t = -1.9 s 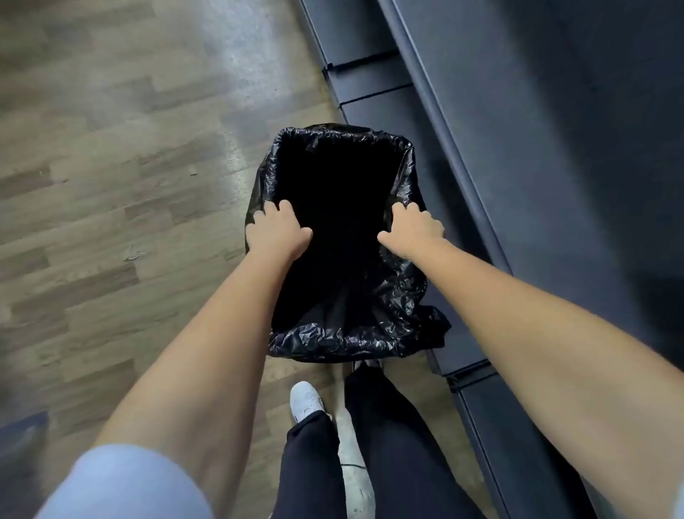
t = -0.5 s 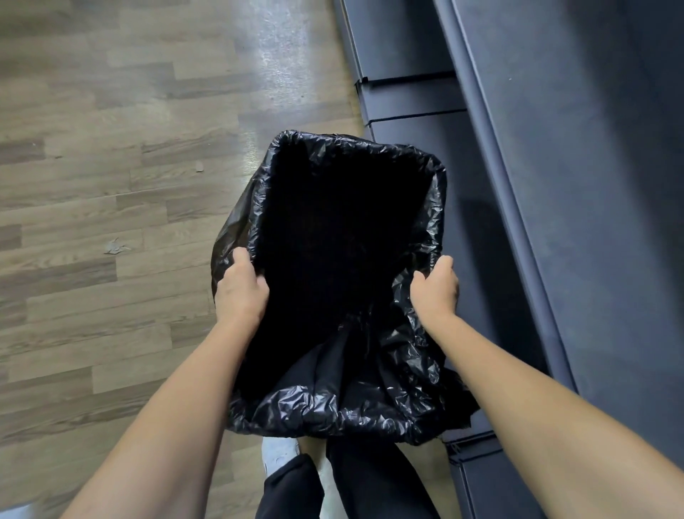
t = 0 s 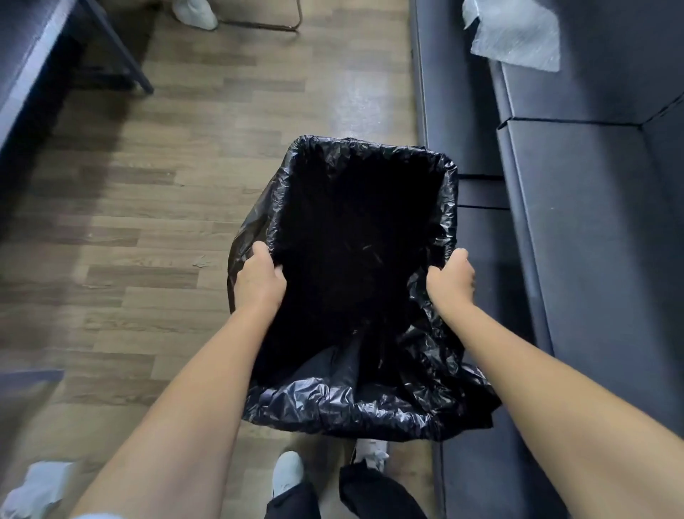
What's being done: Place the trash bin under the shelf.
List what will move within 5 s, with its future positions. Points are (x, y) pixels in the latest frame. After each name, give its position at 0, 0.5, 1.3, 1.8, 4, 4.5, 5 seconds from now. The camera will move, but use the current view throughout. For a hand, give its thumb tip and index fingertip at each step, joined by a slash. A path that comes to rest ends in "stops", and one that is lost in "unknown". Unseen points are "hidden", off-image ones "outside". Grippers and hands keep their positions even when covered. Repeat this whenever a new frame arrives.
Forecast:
trash bin with black liner: (355, 289) (244, 256) (129, 171) (84, 131) (31, 107) (27, 104) outside
left hand: (277, 263)/(266, 260) (171, 256)/(158, 256) (66, 220)/(59, 224) (71, 202)/(69, 213) unknown
right hand: (443, 270)/(450, 265) (326, 218)/(326, 213) (176, 129)/(172, 123) (77, 84)/(74, 81) outside outside outside

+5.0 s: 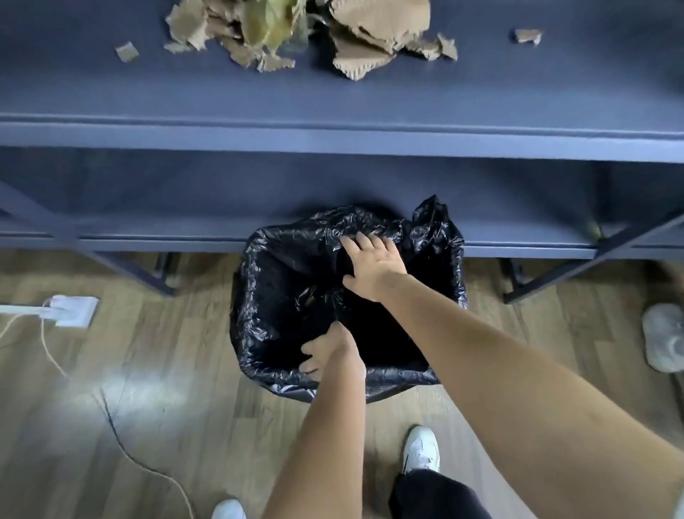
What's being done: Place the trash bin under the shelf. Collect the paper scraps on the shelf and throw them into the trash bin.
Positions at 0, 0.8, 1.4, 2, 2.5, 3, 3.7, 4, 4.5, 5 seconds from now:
left hand: (338, 342)/(318, 352) (113, 95)/outside unknown
right hand: (344, 274)/(342, 231) (252, 135)/(292, 35) outside outside outside outside unknown

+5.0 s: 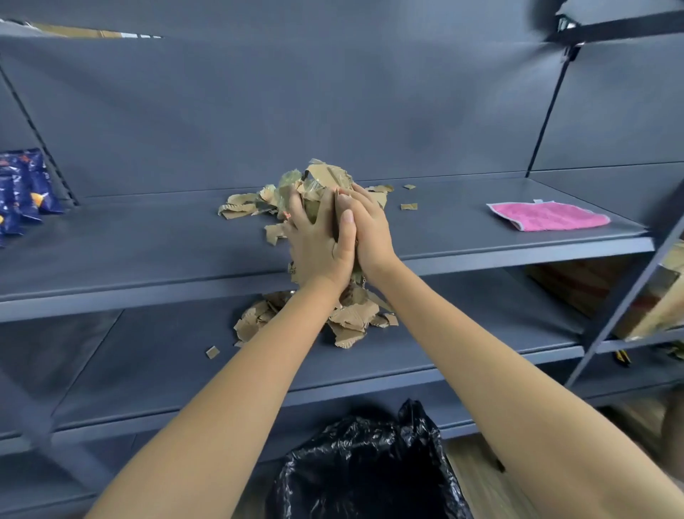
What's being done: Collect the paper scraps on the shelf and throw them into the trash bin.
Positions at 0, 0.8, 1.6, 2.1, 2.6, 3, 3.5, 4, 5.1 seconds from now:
bunch of cardboard scraps and crumpled yellow tape: (329, 225) (423, 395) (365, 468) (386, 480) outside stops
left hand: (346, 207)/(328, 181) (434, 379)/(406, 334) (375, 456)/(360, 430) (363, 468)/(363, 458) (374, 469)/(375, 457) (363, 432)/(365, 419) (369, 354)/(377, 344) (338, 235)/(333, 220) (312, 231)/(294, 184)
right hand: (340, 200)/(326, 190) (420, 354)/(406, 337) (366, 444)/(366, 432) (379, 455)/(385, 442) (391, 465)/(392, 442) (390, 423)/(387, 415) (407, 339)/(398, 343) (376, 229)/(380, 217) (314, 177)/(321, 177)

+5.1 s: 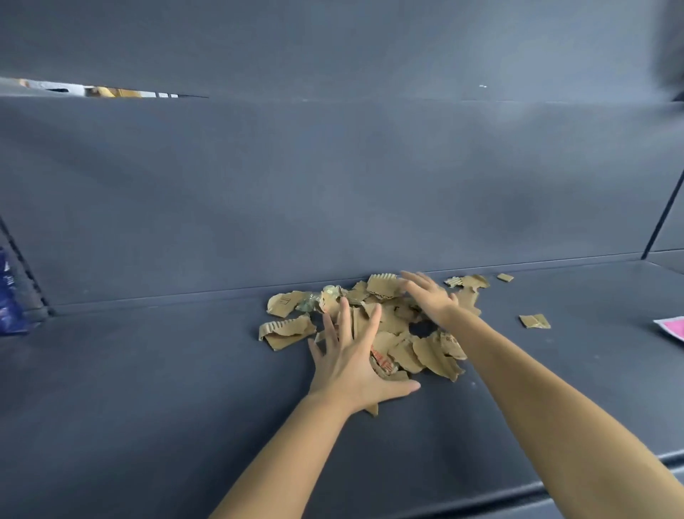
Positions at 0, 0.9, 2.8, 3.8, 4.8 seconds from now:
bunch of cardboard scraps with red print: (390, 337) (384, 356) outside outside outside
left hand: (415, 382)/(376, 299) (381, 363)/(367, 314) outside outside outside
right hand: (395, 279)/(396, 273) (371, 307)/(371, 312) outside outside outside

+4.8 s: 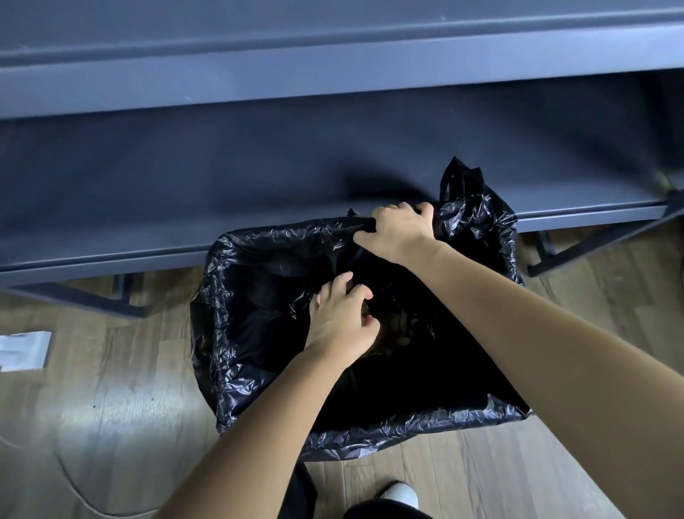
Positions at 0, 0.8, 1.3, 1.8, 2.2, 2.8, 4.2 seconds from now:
left hand: (368, 312)/(369, 290) (352, 301)/(353, 283) (362, 286)/(359, 259) (392, 292)/(402, 263) unknown
right hand: (357, 227)/(373, 230) (354, 215)/(359, 226) (400, 191)/(386, 186) (422, 235)/(399, 233) unknown

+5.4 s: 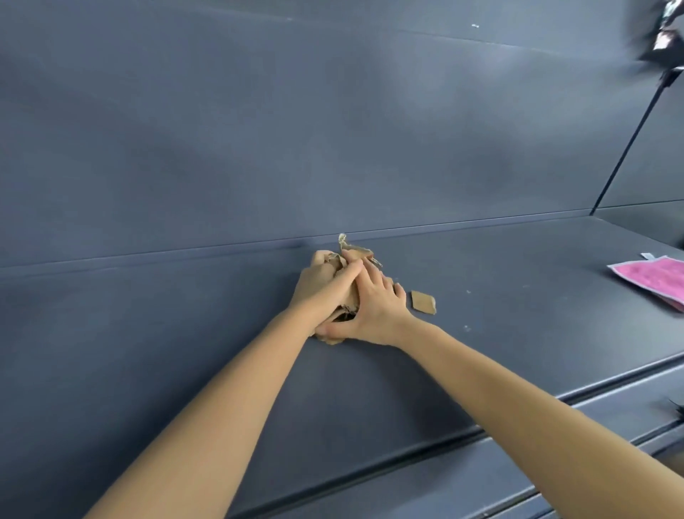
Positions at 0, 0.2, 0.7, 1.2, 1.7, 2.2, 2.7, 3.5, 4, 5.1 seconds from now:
bunch of cardboard scraps with a small tape wad: (345, 287) (349, 290) (377, 292) (492, 264) outside outside outside hidden hidden hidden
small bunch of flat cardboard scraps: (440, 355) (440, 355) (440, 355) (440, 355) (440, 355) (440, 355) (440, 355) (440, 355) (410, 326) (520, 366)
left hand: (357, 255)/(356, 271) (360, 253)/(359, 273) (393, 256)/(393, 274) (517, 205)/(548, 224) outside outside outside outside/(650, 473) (385, 300)/(372, 276) (532, 332)/(518, 340)
right hand: (311, 330)/(340, 247) (322, 330)/(343, 248) (374, 325)/(364, 257) (513, 323)/(468, 225) outside/(676, 490) outside outside (664, 486)/(631, 477) (391, 351)/(422, 271) (523, 363)/(526, 335)

